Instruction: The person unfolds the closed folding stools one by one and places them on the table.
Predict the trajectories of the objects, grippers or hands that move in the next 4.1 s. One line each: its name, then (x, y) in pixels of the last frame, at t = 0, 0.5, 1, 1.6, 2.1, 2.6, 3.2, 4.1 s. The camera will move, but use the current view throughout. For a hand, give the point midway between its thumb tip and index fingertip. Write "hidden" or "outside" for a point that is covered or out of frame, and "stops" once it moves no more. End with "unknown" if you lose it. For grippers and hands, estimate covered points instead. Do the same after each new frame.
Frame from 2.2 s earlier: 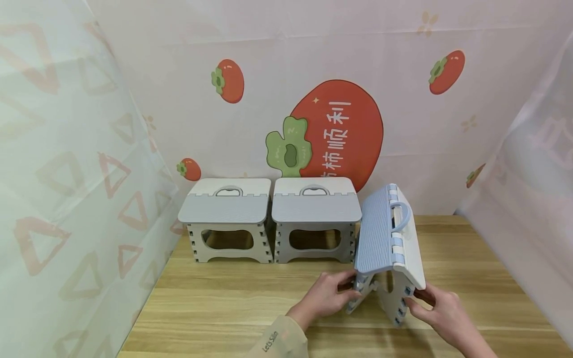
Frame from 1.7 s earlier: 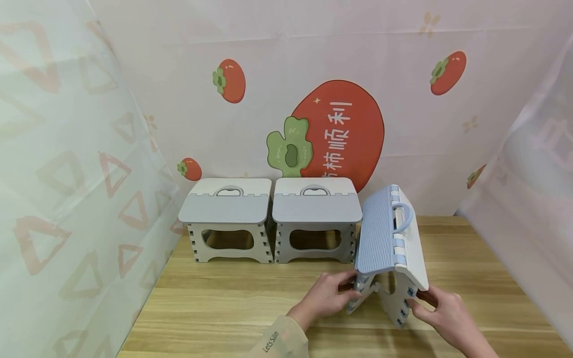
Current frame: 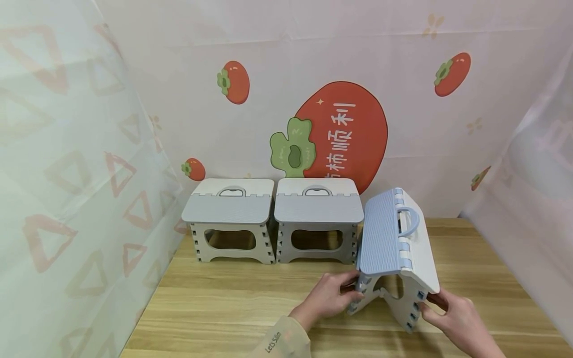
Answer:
right hand: (416, 297) (419, 297) (420, 298) (423, 299) (424, 299) (425, 299) stops

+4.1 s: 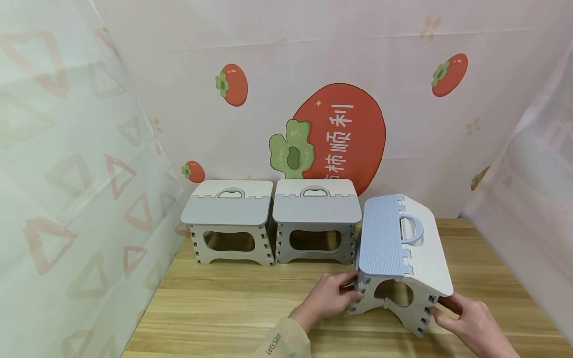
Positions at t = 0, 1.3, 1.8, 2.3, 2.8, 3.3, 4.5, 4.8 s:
left hand: (359, 284) (358, 285) (345, 257) (367, 247) (383, 249) unknown
right hand: (428, 302) (432, 303) (458, 271) (433, 254) (422, 250) (422, 251) (420, 255) (420, 255)

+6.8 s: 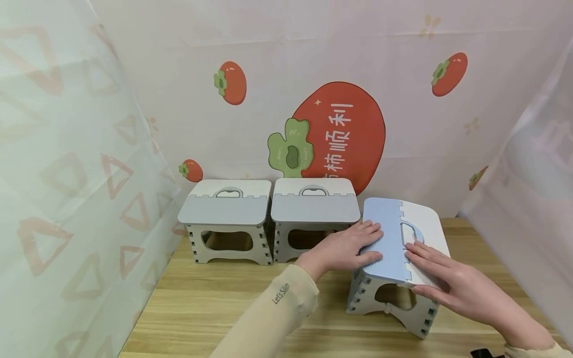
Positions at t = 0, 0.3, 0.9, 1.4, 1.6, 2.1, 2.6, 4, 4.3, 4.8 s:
blue and white folding stool: (400, 257) (402, 257) (412, 258) (415, 258) (416, 258) (417, 257) (419, 257) stops
right hand: (408, 275) (414, 276) (434, 278) (441, 278) (442, 278) (444, 277) (441, 276) (431, 278) stops

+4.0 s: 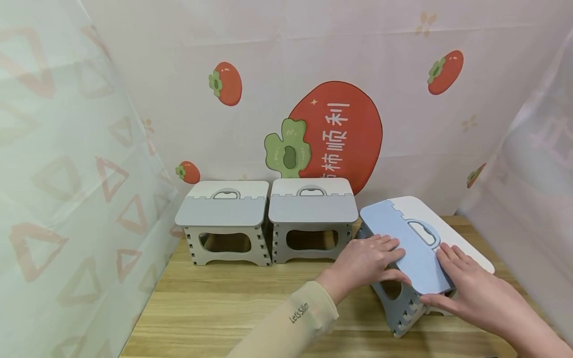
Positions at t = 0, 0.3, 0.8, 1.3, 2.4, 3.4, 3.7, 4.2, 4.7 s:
blue and white folding stool: (420, 256) (420, 255) (421, 255) (420, 255) (425, 245) (419, 231) (417, 228) (414, 225) (412, 224)
left hand: (403, 269) (402, 267) (386, 245) (385, 244) (394, 249) (398, 250) stops
right hand: (429, 277) (427, 276) (425, 276) (424, 276) (449, 266) (455, 251) (456, 246) (454, 238) (452, 235)

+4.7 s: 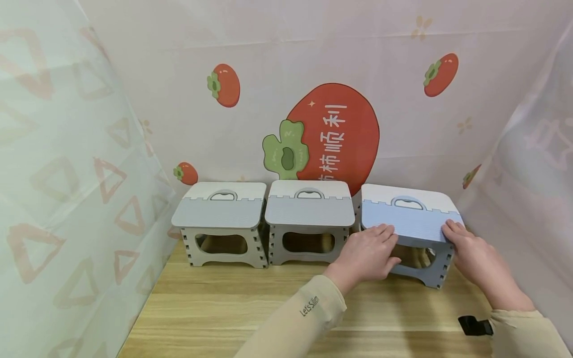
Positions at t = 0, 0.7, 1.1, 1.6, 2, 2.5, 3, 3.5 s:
blue and white folding stool: (409, 225) (407, 223) (405, 221) (404, 221) stops
right hand: (449, 236) (443, 236) (443, 233) (443, 232) (442, 229) stops

